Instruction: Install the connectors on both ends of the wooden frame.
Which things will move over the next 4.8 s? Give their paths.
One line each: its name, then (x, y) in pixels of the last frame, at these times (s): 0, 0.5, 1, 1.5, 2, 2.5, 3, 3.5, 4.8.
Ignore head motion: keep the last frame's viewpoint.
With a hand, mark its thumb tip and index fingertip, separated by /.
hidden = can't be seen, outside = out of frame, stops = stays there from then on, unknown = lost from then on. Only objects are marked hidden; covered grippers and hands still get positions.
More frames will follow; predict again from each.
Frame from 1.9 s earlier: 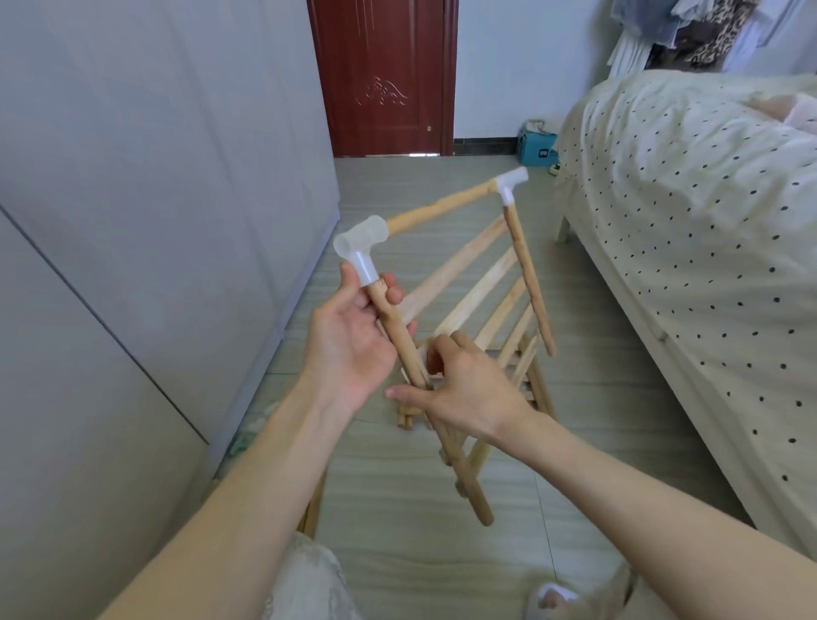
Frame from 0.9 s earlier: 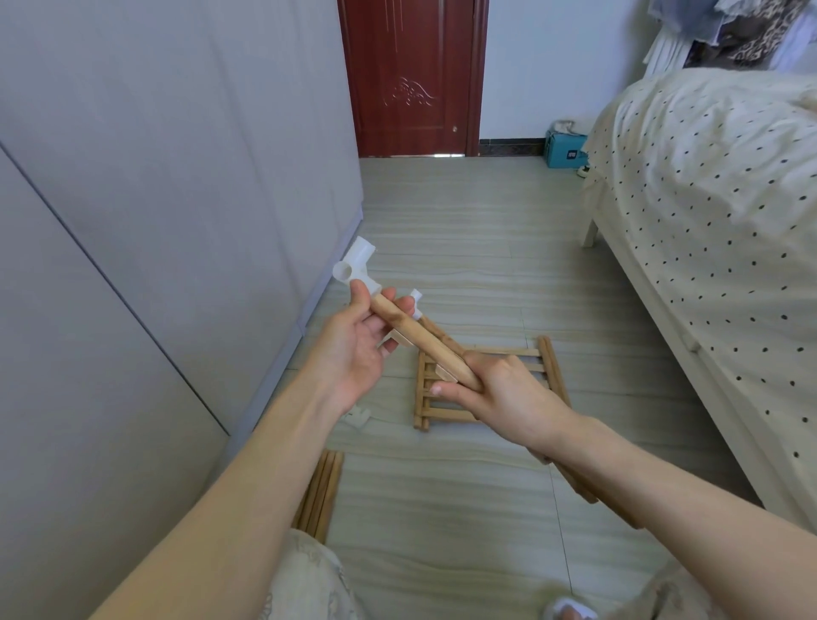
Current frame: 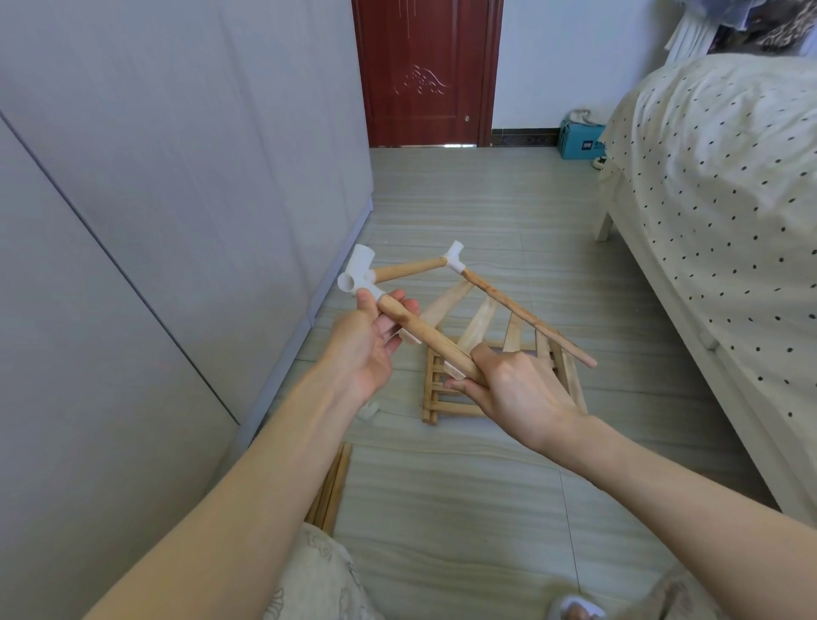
slatted wooden frame: (485, 330) (484, 326) (489, 324) (441, 464) (474, 480) (488, 459) (421, 471) (404, 467) (434, 504)
left hand: (364, 292)/(409, 297) (360, 296)/(402, 294) (344, 275)/(393, 281) (368, 277)/(413, 308) (489, 299)/(501, 339) (463, 335)/(453, 339) (487, 400)/(477, 394) (520, 432)/(499, 420) (563, 577)/(527, 562)
right hand: (441, 376)/(474, 371) (439, 379)/(472, 375) (429, 379)/(462, 373) (399, 424)/(432, 444) (488, 333)/(480, 308) (511, 339)/(506, 336) (510, 350)/(489, 399) (539, 396)/(542, 427) (569, 546)/(570, 548)

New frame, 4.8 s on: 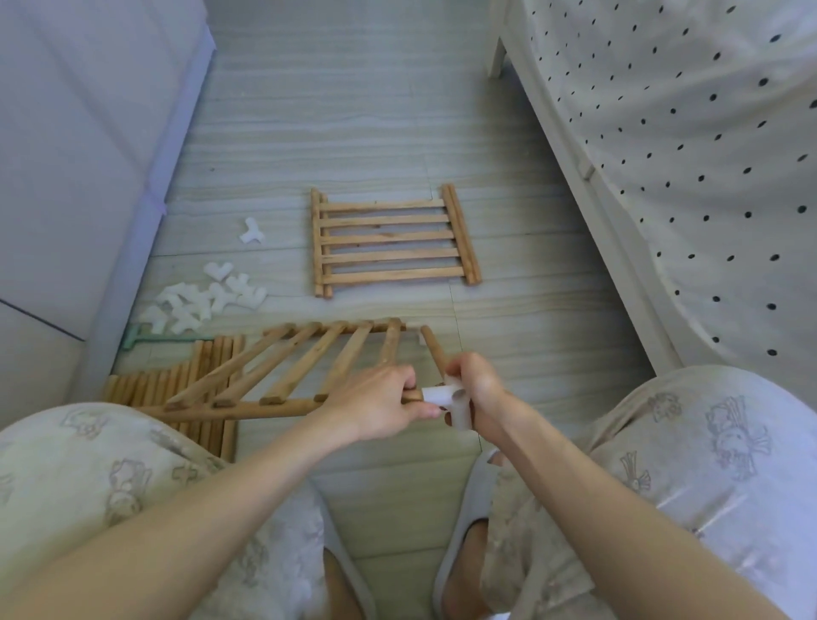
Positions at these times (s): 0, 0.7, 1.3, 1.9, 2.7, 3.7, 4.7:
slatted wooden frame: (313, 368) (323, 291) (328, 274) (310, 322) (303, 308) (307, 294) (303, 290)
left hand: (443, 401)/(410, 397) (455, 324)/(430, 326) (423, 294)/(402, 304) (414, 372)/(405, 375) (404, 367)/(387, 375) (393, 355)/(375, 362) (392, 352)/(371, 362)
right hand: (452, 375)/(450, 376) (454, 276)/(453, 277) (428, 251)/(429, 258) (424, 322)/(416, 333) (414, 332)/(407, 340) (412, 325)/(403, 337) (409, 332)/(398, 333)

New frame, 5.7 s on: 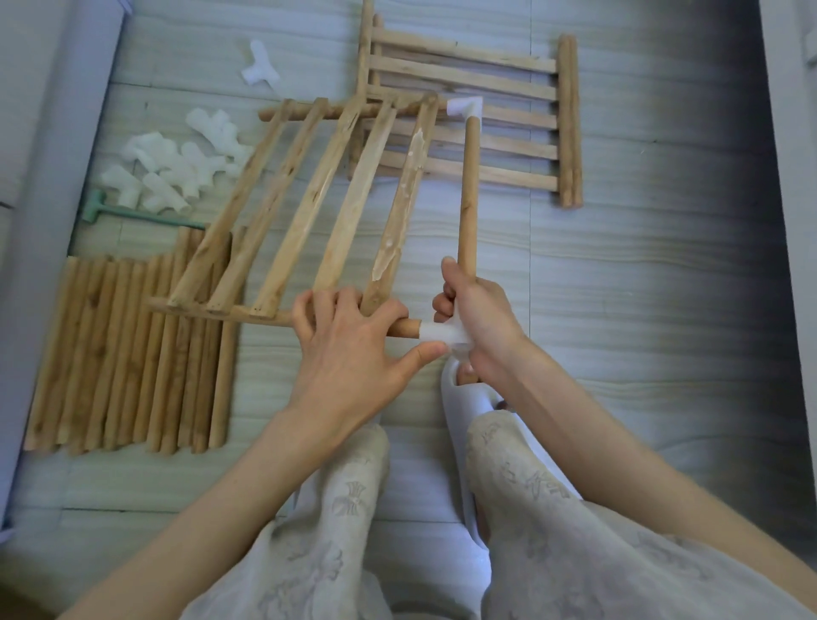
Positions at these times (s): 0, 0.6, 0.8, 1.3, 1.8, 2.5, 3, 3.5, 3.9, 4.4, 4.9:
slatted wooden frame: (319, 208) (318, 207) (317, 208) (320, 207) (327, 204) (340, 186) (341, 119) outside (377, 16) (438, 182) (452, 191)
left hand: (449, 342)/(406, 329) (437, 337)/(399, 334) (436, 336)/(399, 337) (429, 341)/(396, 339) (430, 333)/(406, 327) (415, 299)/(380, 301) (393, 188)/(375, 201) outside outside (262, 8)/(305, 108) (291, 71)/(290, 127)
right hand: (439, 261)/(448, 294) (440, 272)/(448, 297) (440, 273)/(449, 297) (444, 269)/(449, 297) (443, 264)/(447, 287) (461, 264)/(464, 281) (490, 66)/(445, 123) outside outside (490, 130)/(497, 101) (694, 26)/(663, 119)

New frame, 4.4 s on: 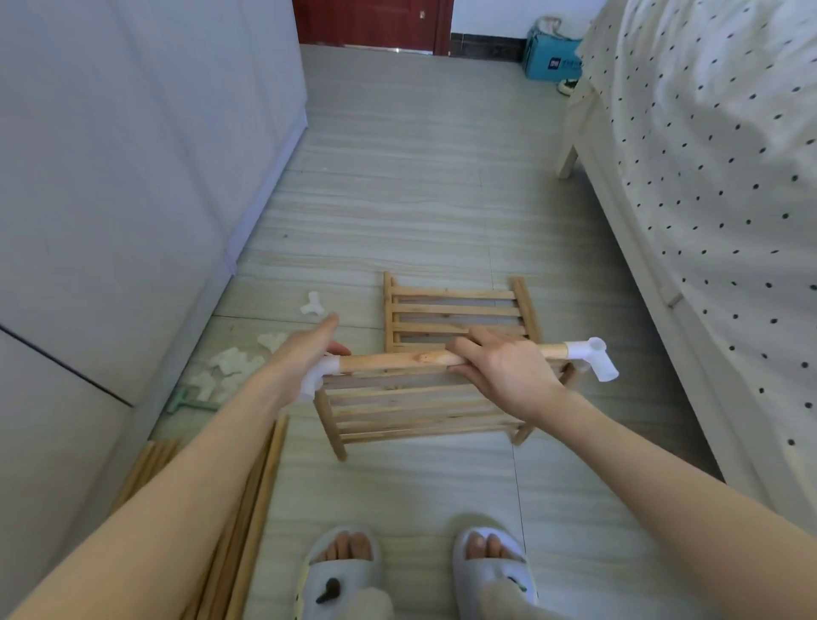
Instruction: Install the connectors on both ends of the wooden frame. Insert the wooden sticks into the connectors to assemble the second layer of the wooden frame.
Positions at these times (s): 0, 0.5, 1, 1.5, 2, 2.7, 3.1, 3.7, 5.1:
slatted wooden frame: (428, 399) (438, 400) (445, 397) (431, 390) (429, 488) (421, 456) stops
round wooden stick: hidden hidden hidden (268, 482) (268, 482) (268, 482) (264, 493) (311, 434) (465, 443)
white plastic three-way connector: (293, 367) (293, 367) (293, 367) (293, 367) (293, 367) (293, 367) (293, 367) (293, 367) (391, 412)
left hand: (336, 314)/(351, 356) (345, 337)/(340, 363) (338, 328)/(347, 352) (335, 332)/(338, 331) (331, 420)/(339, 429) (332, 415)/(329, 402) (270, 477)/(252, 470) (321, 437)/(316, 441) (387, 420)/(386, 406)
right hand: (456, 370)/(458, 355) (560, 314)/(565, 353) (580, 303)/(556, 339) (525, 352)/(522, 353) (517, 413)/(524, 456) (504, 416)/(504, 423) (427, 473)/(424, 445) (423, 476)/(422, 461) (427, 392)/(428, 406)

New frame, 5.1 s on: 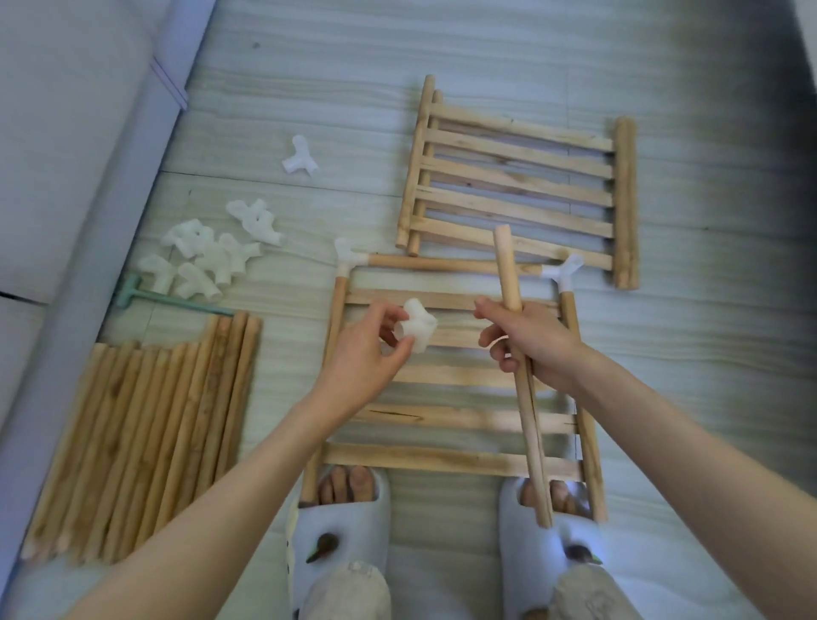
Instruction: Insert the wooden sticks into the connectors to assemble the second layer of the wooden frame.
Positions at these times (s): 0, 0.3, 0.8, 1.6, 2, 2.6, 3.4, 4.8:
slatted wooden frame: (453, 376) (453, 376) (453, 376) (453, 376) (469, 348) (532, 302) (471, 366) (446, 455)
round wooden stick: (523, 375) (552, 399) (604, 403) (640, 442) stops
white plastic three-way connector: (416, 326) (417, 366) (438, 356) (573, 379) (599, 324) outside (427, 237) (140, 489)
left hand: (410, 336)/(408, 317) (411, 361)/(408, 348) (428, 361)/(426, 345) (453, 471)/(475, 404) (479, 455)/(527, 381) (668, 261)/(506, 144) (301, 268)/(305, 255) (271, 411)/(266, 408)
right hand: (471, 299)/(471, 317) (525, 324)/(529, 331) (616, 359)/(625, 336) (567, 357)/(574, 381) (594, 302)/(597, 329) outside (380, 214)/(431, 239) (219, 438)/(142, 382)

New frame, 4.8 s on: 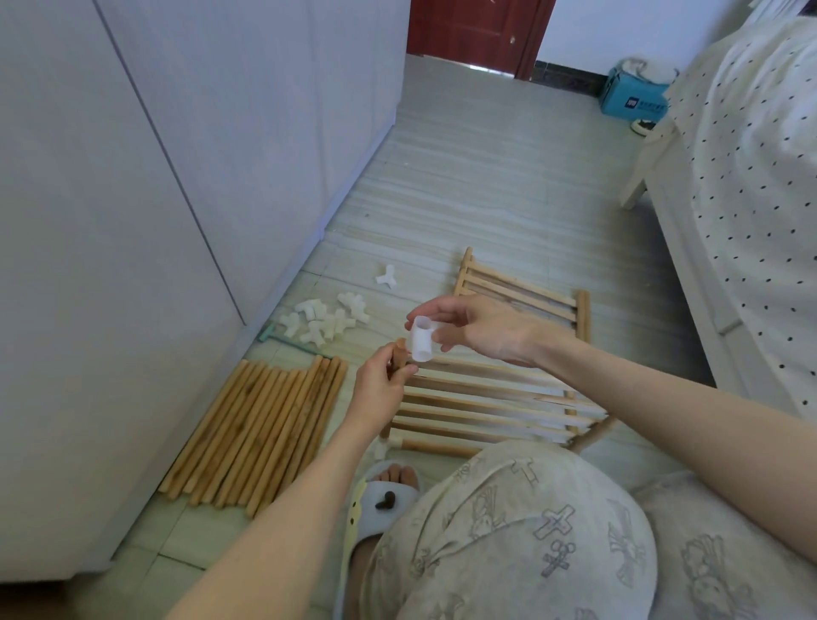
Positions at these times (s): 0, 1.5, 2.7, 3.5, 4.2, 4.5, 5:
slatted wooden frame: (485, 403) (476, 412) (504, 395) (503, 389) (517, 410) stops
round wooden stick: (571, 412) (571, 412) (571, 412) (579, 478) (706, 333) (599, 367) (569, 367)
white plastic three-way connector: (423, 339) (400, 352) (433, 302) (438, 288) (436, 320) (431, 327) (430, 336)
left hand: (411, 367)/(410, 365) (375, 315)/(381, 324) (446, 286)/(439, 294) (439, 265)/(442, 277) (429, 297)/(440, 309) (423, 307)/(435, 317) (417, 308)/(437, 328)
right hand: (437, 336)/(410, 321) (401, 350)/(411, 340) (590, 292)/(574, 305) (573, 446)/(581, 452) (701, 331)/(699, 342) (567, 362)/(566, 348) (545, 361)/(544, 349)

